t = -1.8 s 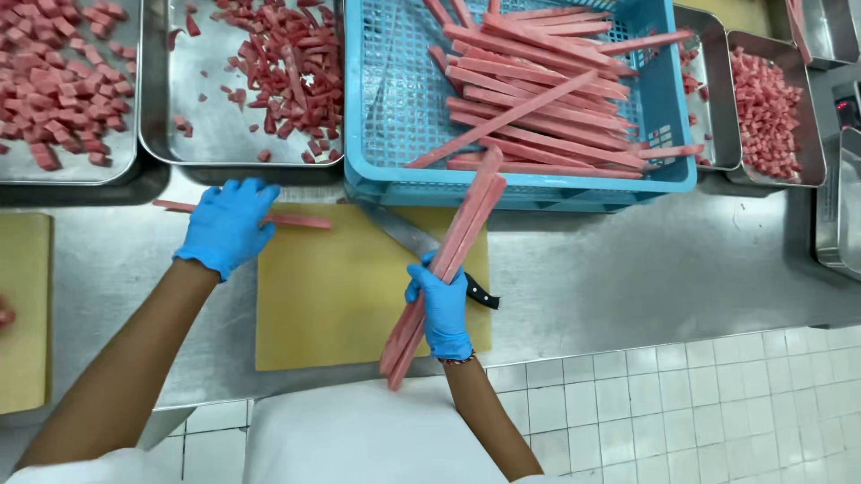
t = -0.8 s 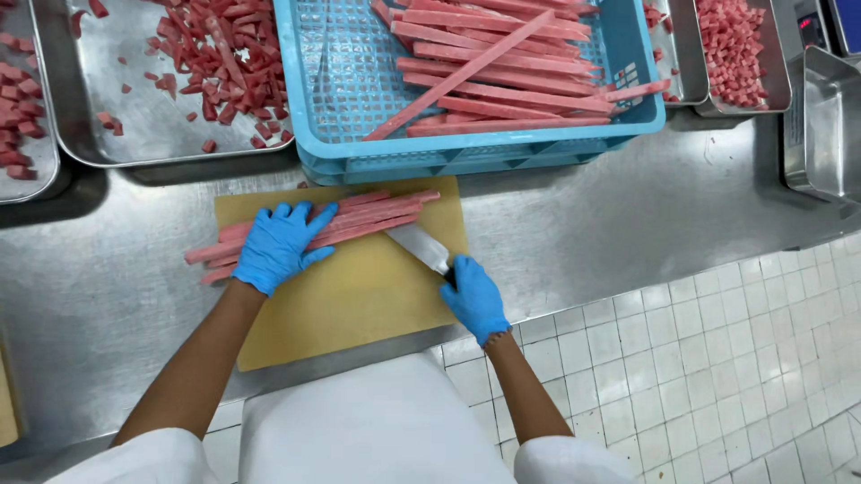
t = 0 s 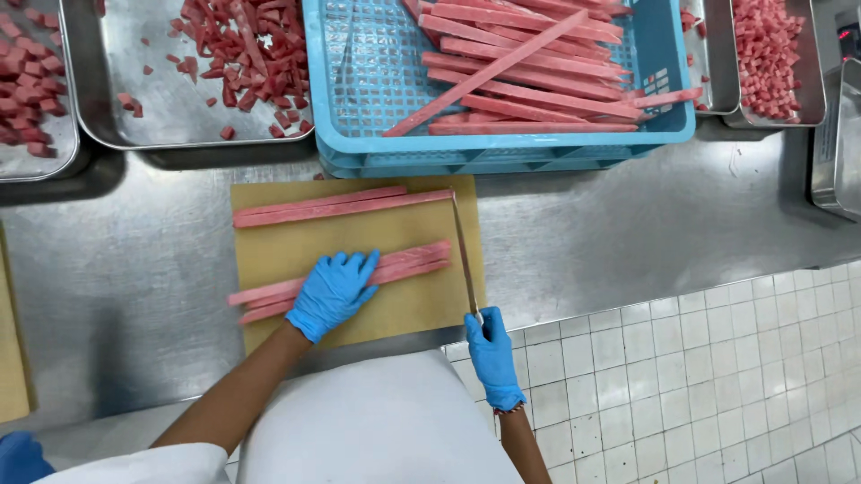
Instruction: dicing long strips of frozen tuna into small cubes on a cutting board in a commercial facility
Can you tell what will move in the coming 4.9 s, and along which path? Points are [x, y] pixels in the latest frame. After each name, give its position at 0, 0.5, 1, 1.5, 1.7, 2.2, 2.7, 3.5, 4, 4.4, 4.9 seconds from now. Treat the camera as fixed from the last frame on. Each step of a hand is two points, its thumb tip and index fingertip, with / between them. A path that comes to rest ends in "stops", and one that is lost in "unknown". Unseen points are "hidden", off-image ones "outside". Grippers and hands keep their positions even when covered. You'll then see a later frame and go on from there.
black-handled kitchen knife: [467, 273] [475, 285] [489, 286] [487, 283] [474, 271] [476, 262] [471, 268] [461, 250] [451, 249] [454, 251] [445, 252]
bunch of frozen tuna strips: [344, 281] [355, 297] [355, 297] [355, 297] [355, 297] [355, 297] [355, 297] [355, 297] [355, 297] [355, 297] [348, 301]
pair of long frozen tuna strips: [336, 206] [336, 206] [343, 205] [339, 187] stops
left hand: [373, 283]/[372, 250] [398, 310]/[400, 269] [356, 221]/[356, 187] [373, 253]/[366, 224] [440, 251]/[447, 216] [492, 241]/[509, 219] [481, 245]/[486, 227] [475, 231]/[486, 220] [465, 233]/[481, 220] [471, 231]/[488, 218] [387, 306]/[395, 269]
right hand: [468, 320]/[474, 328] [476, 334]/[483, 315] [476, 337]/[472, 332] [470, 331]/[471, 329] [460, 325]/[468, 315] [448, 322]/[459, 302] [448, 321]/[456, 302] [437, 305]/[446, 285] [423, 318]/[432, 301] [426, 303]/[435, 288] [433, 303]/[439, 285]

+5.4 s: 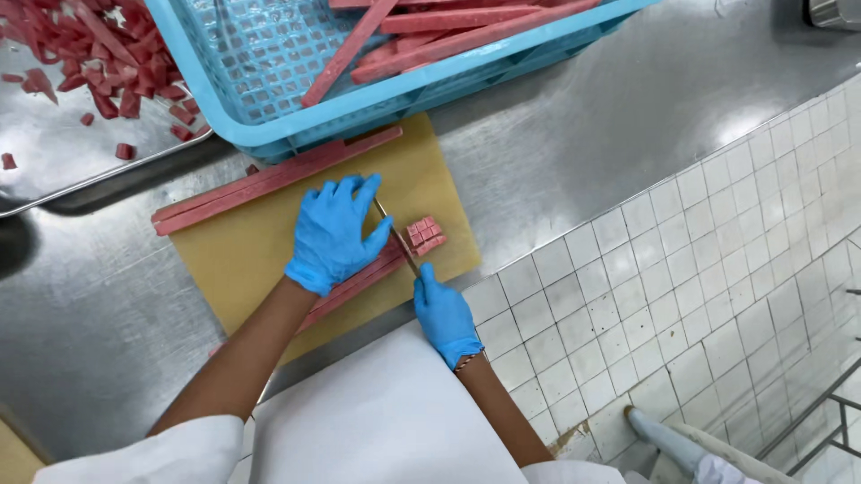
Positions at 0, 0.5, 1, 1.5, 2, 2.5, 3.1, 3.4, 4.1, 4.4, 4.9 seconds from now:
black-handled kitchen knife: [401, 243] [405, 255] [402, 249] [399, 265] [395, 258] [391, 263] [386, 268] [384, 267] [385, 233] [383, 238] [388, 259]
bunch of frozen tuna strips: [336, 292] [336, 292] [336, 292] [336, 292] [336, 292] [336, 292] [336, 292] [336, 292] [330, 286] [348, 280] [355, 281]
left hand: [389, 218]/[377, 184] [430, 199]/[432, 163] [417, 193]/[431, 164] [413, 207]/[418, 174] [410, 198]/[422, 170] [405, 202]/[419, 170] [406, 209]/[417, 181] [402, 204]/[419, 176] [366, 290]/[342, 235] [361, 297]/[352, 257] [384, 204]/[371, 158]
right hand: [415, 286]/[423, 264] [415, 291]/[422, 265] [407, 285]/[414, 260] [406, 300]/[413, 274] [404, 289]/[406, 261] [397, 300]/[405, 273] [395, 303]/[402, 279] [390, 302]/[400, 278] [400, 279]/[406, 255] [406, 279]/[408, 256] [401, 290]/[403, 268]

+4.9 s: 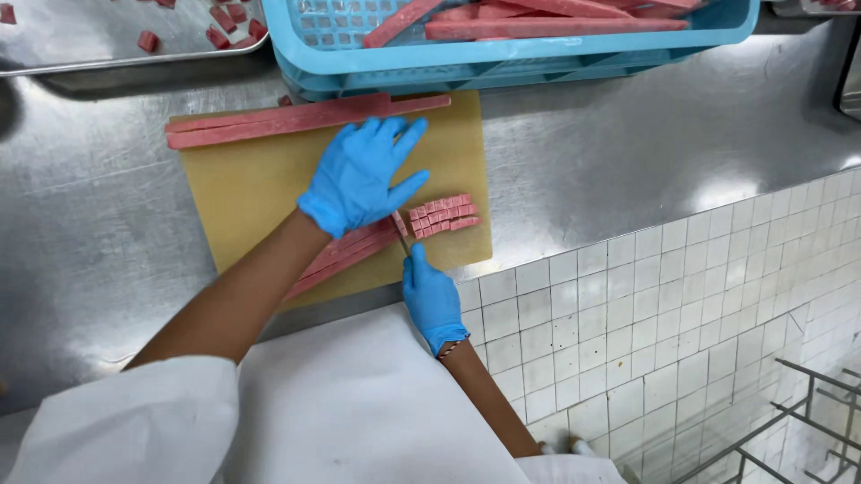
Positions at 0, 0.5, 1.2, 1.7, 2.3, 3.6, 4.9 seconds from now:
black-handled kitchen knife: [400, 233] [400, 223] [392, 224] [393, 221] [385, 234] [382, 231] [386, 238]
left hand: [420, 175]/[419, 123] [424, 162]/[440, 137] [420, 167]/[442, 148] [423, 167]/[446, 144] [408, 173]/[433, 150] [358, 264]/[354, 228] [408, 183]/[428, 152]
right hand: [406, 266]/[412, 245] [398, 266]/[406, 238] [400, 261]/[405, 235] [400, 261]/[406, 234] [389, 280]/[398, 249] [402, 281]/[409, 257] [393, 282]/[400, 255]

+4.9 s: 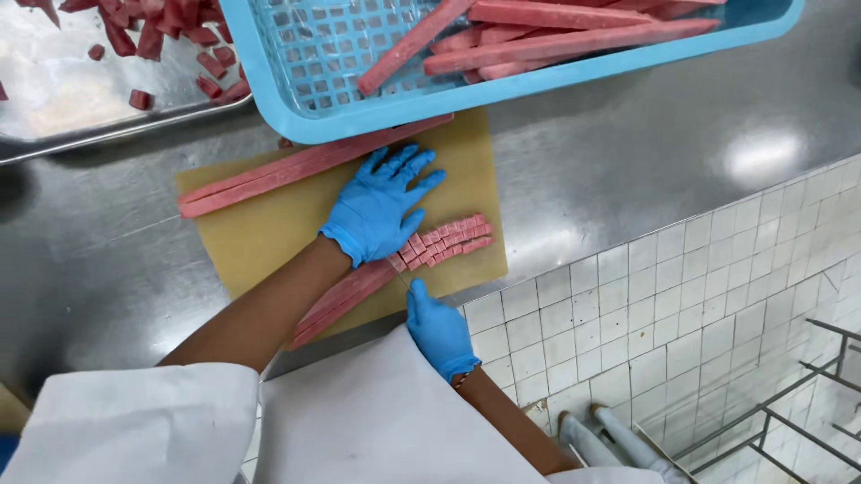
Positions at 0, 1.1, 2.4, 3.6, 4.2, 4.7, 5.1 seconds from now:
black-handled kitchen knife: [400, 266] [389, 267] [374, 288] [363, 270] [373, 271] [369, 282] [365, 273]
left hand: [418, 216]/[436, 180] [409, 215]/[428, 177] [405, 240]/[418, 206] [338, 326]/[325, 278] [340, 289]/[311, 246] [382, 230]/[396, 195] [368, 215]/[387, 186]
right hand: [410, 304]/[415, 276] [397, 301]/[402, 273] [384, 323]/[389, 295] [388, 313]/[390, 285] [401, 311]/[405, 286] [392, 312]/[391, 286] [386, 297]/[384, 271]

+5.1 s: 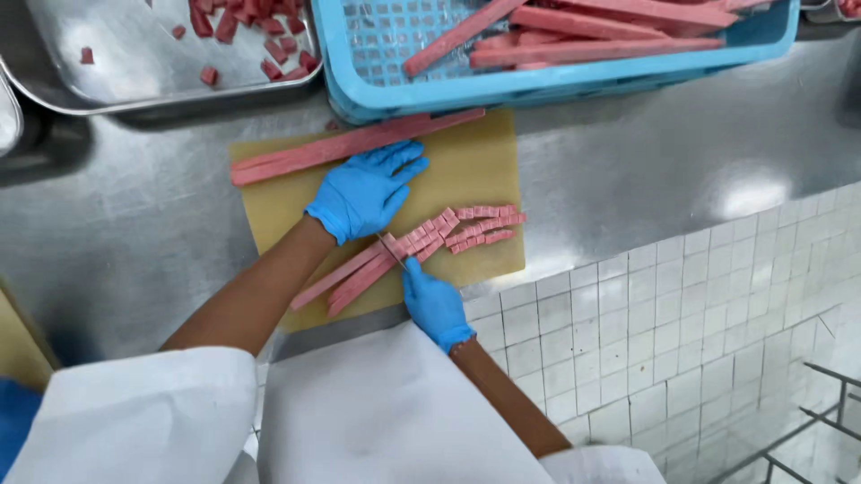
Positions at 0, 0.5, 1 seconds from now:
black-handled kitchen knife: [390, 250] [380, 259] [375, 260]
left hand: [400, 190]/[419, 166] [391, 203]/[411, 178] [390, 204]/[406, 180]
right hand: [406, 278]/[406, 253] [397, 301]/[398, 276] [395, 299]/[396, 275]

